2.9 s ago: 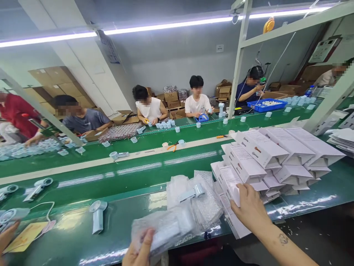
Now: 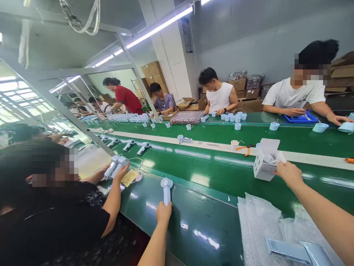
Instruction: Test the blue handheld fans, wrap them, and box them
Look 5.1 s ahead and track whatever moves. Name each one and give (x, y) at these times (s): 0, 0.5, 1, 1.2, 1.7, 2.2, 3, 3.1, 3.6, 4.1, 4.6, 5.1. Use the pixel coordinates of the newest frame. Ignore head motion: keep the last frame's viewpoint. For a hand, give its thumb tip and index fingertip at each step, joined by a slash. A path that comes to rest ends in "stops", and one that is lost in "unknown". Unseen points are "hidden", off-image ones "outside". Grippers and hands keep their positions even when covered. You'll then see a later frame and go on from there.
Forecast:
light blue handheld fan: (166, 191) (268, 252) outside outside outside hidden outside outside hidden hidden hidden hidden

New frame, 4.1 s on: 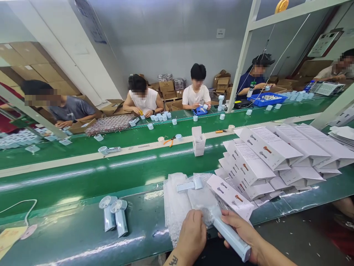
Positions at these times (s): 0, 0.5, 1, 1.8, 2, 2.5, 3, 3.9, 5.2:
light blue handheld fan: (226, 231) (219, 229) (215, 225) (180, 227) (138, 228) (126, 229) (137, 227) (153, 204) (165, 150)
clear bubble wrap bag: (203, 203) (204, 207) (211, 217) (175, 229) (135, 230) (117, 237) (138, 233) (154, 205) (166, 149)
white fan box: (231, 197) (231, 197) (231, 197) (225, 197) (218, 198) (187, 203) (155, 209) (158, 204) (171, 153)
left hand: (198, 225)/(205, 221) (212, 236)/(209, 215) (199, 230)/(205, 226) (156, 226)/(156, 222) (119, 232)/(120, 223) (96, 246)/(100, 238) (123, 244)/(136, 231) (145, 213)/(150, 199) (128, 225)/(131, 229)
right hand: (219, 217)/(217, 214) (214, 214)/(217, 215) (217, 218)/(219, 220) (216, 198)/(212, 178) (211, 200)/(211, 190) unknown

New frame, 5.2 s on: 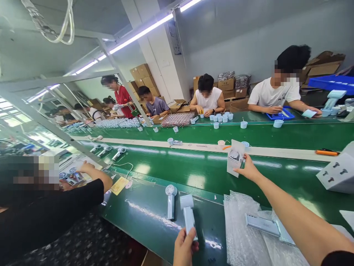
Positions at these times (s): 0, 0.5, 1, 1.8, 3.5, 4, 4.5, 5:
light blue handheld fan: (189, 216) outside outside outside outside outside outside outside
right hand: (234, 168)/(240, 156) outside/(264, 265) outside outside outside unknown

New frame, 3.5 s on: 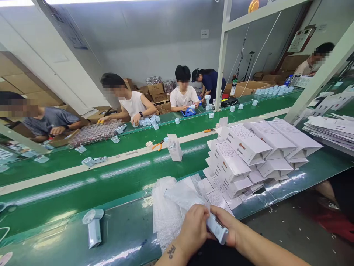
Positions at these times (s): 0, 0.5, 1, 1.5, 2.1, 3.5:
light blue handheld fan: (213, 223) (212, 229) (203, 222) (182, 214) (183, 183) hidden
clear bubble wrap bag: (187, 199) (206, 214) (201, 221) (181, 213) (182, 182) (210, 207)
white fan box: (217, 201) (217, 201) (217, 201) (218, 206) (214, 204) (213, 211)
left hand: (204, 214)/(209, 219) (195, 222)/(198, 226) (202, 233)/(190, 197) (167, 211)/(168, 205) (166, 184)/(164, 178) (199, 206)/(207, 197)
right hand: (204, 208)/(203, 214) (222, 224)/(228, 235) (217, 216)/(213, 224) (225, 222)/(226, 202) (220, 220)/(221, 196) (205, 193)/(198, 191)

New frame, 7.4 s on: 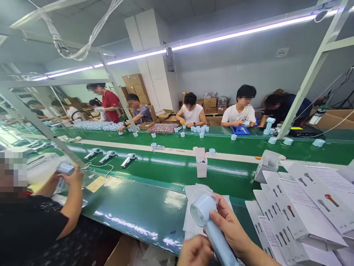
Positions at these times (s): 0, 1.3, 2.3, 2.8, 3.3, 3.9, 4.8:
light blue handheld fan: (213, 231) outside (251, 252) hidden hidden (183, 218) (198, 222)
clear bubble wrap bag: hidden (216, 216) (246, 251) hidden hidden (182, 217) (196, 222)
white fan box: hidden hidden (304, 197) (341, 186) (272, 151) (197, 230) (194, 218)
right hand: (211, 214)/(208, 197) (239, 236)/(239, 239) (268, 243)/(266, 251) (282, 169)/(292, 153) (276, 175)/(284, 148) (197, 240)/(193, 212) (203, 239)/(197, 214)

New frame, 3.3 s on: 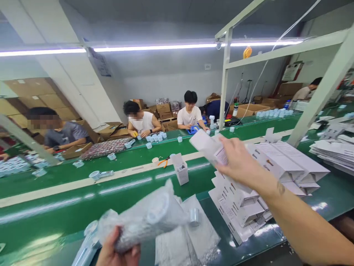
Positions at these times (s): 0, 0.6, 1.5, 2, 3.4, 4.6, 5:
light blue handheld fan: hidden outside (166, 255) (160, 206) hidden hidden hidden
clear bubble wrap bag: hidden outside (165, 254) (162, 208) hidden hidden hidden
white fan box: (210, 149) (167, 264) (159, 253) (155, 211) (168, 173) stops
light blue handheld fan: (88, 251) (88, 251) (88, 251) (88, 251) (169, 247) (196, 235) (187, 237)
right hand: (218, 168)/(218, 143) outside/(160, 243) outside/(165, 242) (158, 223)/(162, 201) (181, 226)/(169, 210) (191, 237)/(189, 229) (183, 240)/(184, 222)

